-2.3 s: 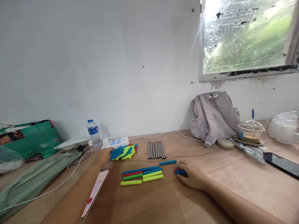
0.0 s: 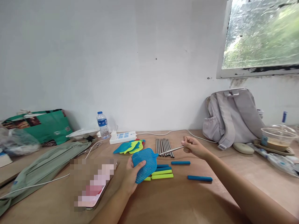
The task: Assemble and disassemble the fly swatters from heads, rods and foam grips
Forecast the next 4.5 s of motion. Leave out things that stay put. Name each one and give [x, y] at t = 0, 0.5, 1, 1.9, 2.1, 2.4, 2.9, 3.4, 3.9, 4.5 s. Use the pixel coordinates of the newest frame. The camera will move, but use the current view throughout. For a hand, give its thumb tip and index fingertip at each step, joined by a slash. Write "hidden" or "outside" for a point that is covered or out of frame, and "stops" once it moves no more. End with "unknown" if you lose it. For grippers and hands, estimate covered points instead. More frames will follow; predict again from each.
blue swatter head: [145, 164] [146, 167] [144, 167] [144, 169] [145, 169] [146, 169] [140, 137] [128, 130] [132, 146] [131, 147]
metal rod: [171, 151] [173, 154] [171, 154] [177, 155] [178, 156] [179, 157] [162, 152] [152, 149] [158, 158] [157, 157]
blue foam grip: [199, 179] [199, 179] [199, 179] [199, 179] [199, 179] [199, 179] [199, 179] [197, 179] [184, 163] [184, 180]
left hand: [146, 160]/[139, 154] [149, 162]/[141, 154] [146, 161]/[136, 153] [150, 164]/[143, 159] [151, 166]/[145, 160] [152, 166]/[146, 160] [153, 159]/[154, 155] [146, 137]/[146, 142] [148, 148]/[148, 154] [148, 148]/[148, 153]
right hand: [183, 142]/[188, 144] [180, 143]/[187, 147] [179, 145]/[187, 152] [175, 158]/[177, 159] [174, 158]/[178, 161] [174, 161]/[177, 163] [171, 158]/[168, 155] [198, 180]/[194, 177] [189, 161]/[191, 163] [179, 171]/[179, 182]

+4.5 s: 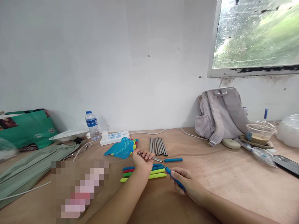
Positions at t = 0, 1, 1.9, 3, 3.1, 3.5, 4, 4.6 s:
blue swatter head: [122, 148] [135, 145] [139, 143] [195, 138] stops
metal rod: [150, 157] [157, 163] [162, 163] [209, 149] [209, 149] stops
blue foam grip: [176, 180] [173, 176] [178, 176] [219, 157] [225, 162] stops
blue foam grip: [173, 160] [173, 160] [173, 160] [173, 160] [173, 160] [172, 160] [172, 161] [160, 163]
left hand: [141, 148]/[140, 154] [157, 156]/[158, 164] [150, 148]/[157, 157] [130, 161]/[133, 160] [132, 161]/[134, 162] [144, 168]/[148, 169] [152, 173]/[159, 168] [155, 170]/[158, 169]
right hand: [171, 170]/[172, 181] [170, 172]/[175, 176] [171, 173]/[178, 176] [207, 152]/[205, 147] [201, 156]/[196, 152] [175, 164]/[169, 158] [177, 164]/[173, 162] [170, 160]/[168, 157]

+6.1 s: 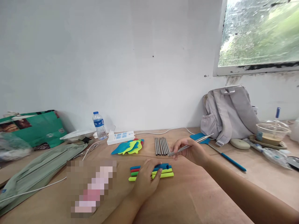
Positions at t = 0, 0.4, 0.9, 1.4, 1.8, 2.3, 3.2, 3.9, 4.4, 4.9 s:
blue swatter head: [121, 148] [121, 148] [121, 148] [121, 148] [121, 148] [121, 148] [121, 148] [121, 148] [123, 147] [132, 140]
metal rod: [189, 146] [187, 148] [189, 145] [188, 148] [187, 157] [202, 171] [188, 171] [197, 147] [193, 147] [192, 150]
blue foam grip: [161, 167] [162, 166] [164, 163] [167, 168] [170, 173] [177, 185] [171, 183] [183, 163] [193, 167] hidden
left hand: [160, 169]/[162, 165] [162, 170]/[164, 165] [161, 169]/[162, 164] [164, 174]/[166, 172] [167, 178]/[169, 178] [172, 191]/[176, 187] [170, 187]/[170, 186] [135, 151]/[136, 145] [127, 151]/[130, 144] [127, 133]/[129, 131]
right hand: [182, 142]/[177, 153] [177, 140]/[175, 153] [182, 135]/[181, 147] [179, 142]/[178, 152] [174, 153]/[170, 159] [179, 177]/[179, 170] [183, 163]/[184, 167] [185, 149]/[186, 154] [190, 148]/[190, 151] unknown

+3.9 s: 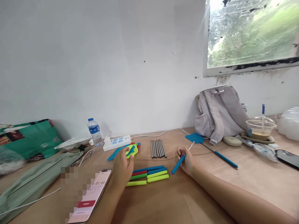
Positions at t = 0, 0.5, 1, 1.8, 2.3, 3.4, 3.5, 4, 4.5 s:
blue swatter head: [115, 154] [119, 152] [127, 145] [150, 172] [146, 167] [141, 174] [141, 175] [142, 180] [140, 173]
metal rod: [190, 148] [188, 148] [187, 151] [184, 159] [178, 162] [182, 178] [182, 178] [180, 183] [167, 176]
blue foam grip: [178, 164] [189, 168] hidden hidden [207, 165] [209, 175] [209, 175] [206, 179] hidden
left hand: [130, 156]/[130, 150] [124, 157]/[126, 149] [122, 139]/[124, 136] [169, 164]/[163, 162] [166, 167]/[163, 168] [168, 180]/[163, 178] [168, 180]/[162, 178] [170, 184]/[165, 181] [155, 178]/[158, 165]

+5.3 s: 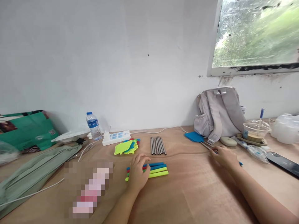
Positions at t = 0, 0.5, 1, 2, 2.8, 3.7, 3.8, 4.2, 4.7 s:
metal rod: [163, 146] [163, 146] [163, 146] [183, 152] [191, 155] [182, 143] [179, 148] [181, 147] [174, 162]
lime foam grip: [158, 174] [158, 174] [161, 176] [165, 178] [175, 179] hidden hidden hidden [205, 173]
left hand: [146, 165]/[151, 161] [147, 163]/[149, 168] [157, 172]/[160, 173] [165, 178]/[168, 178] [176, 181]/[177, 177] [122, 158]/[128, 153] [124, 158]/[127, 153] [125, 157]/[128, 153] [122, 154]/[128, 150]
right hand: [212, 151]/[212, 151] [197, 157]/[192, 153] [168, 156]/[165, 152] [182, 154]/[181, 156] [178, 167]/[176, 170] [187, 152]/[182, 148] [183, 154]/[180, 153] [186, 153]/[186, 158] [176, 163]/[174, 165]

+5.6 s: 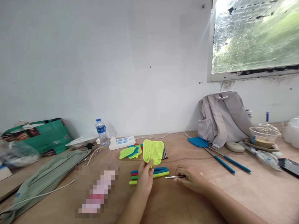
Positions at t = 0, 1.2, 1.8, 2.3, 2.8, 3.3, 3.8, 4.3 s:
lime swatter head: [153, 152] [148, 160] [147, 160] [149, 158] [144, 158] [146, 149] [197, 141] [197, 141]
metal rod: [176, 177] [173, 171] [174, 172] [173, 174] [170, 174] [167, 155] [210, 150] [211, 151]
lime foam grip: [201, 174] hidden [209, 185] [197, 175] [188, 167] [180, 160] [203, 162] [227, 164]
left hand: [151, 160]/[150, 157] [157, 163]/[155, 159] [159, 164]/[154, 161] [163, 164]/[158, 162] [159, 163]/[155, 162] [150, 160]/[146, 156] [141, 161]/[141, 162] [157, 176]/[162, 175]
right hand: [175, 180]/[178, 182] [175, 174]/[173, 175] [174, 172]/[172, 176] [172, 177]/[169, 175] [176, 181]/[167, 174] [182, 161]/[180, 161] [206, 151]/[205, 149] [171, 160]/[167, 155]

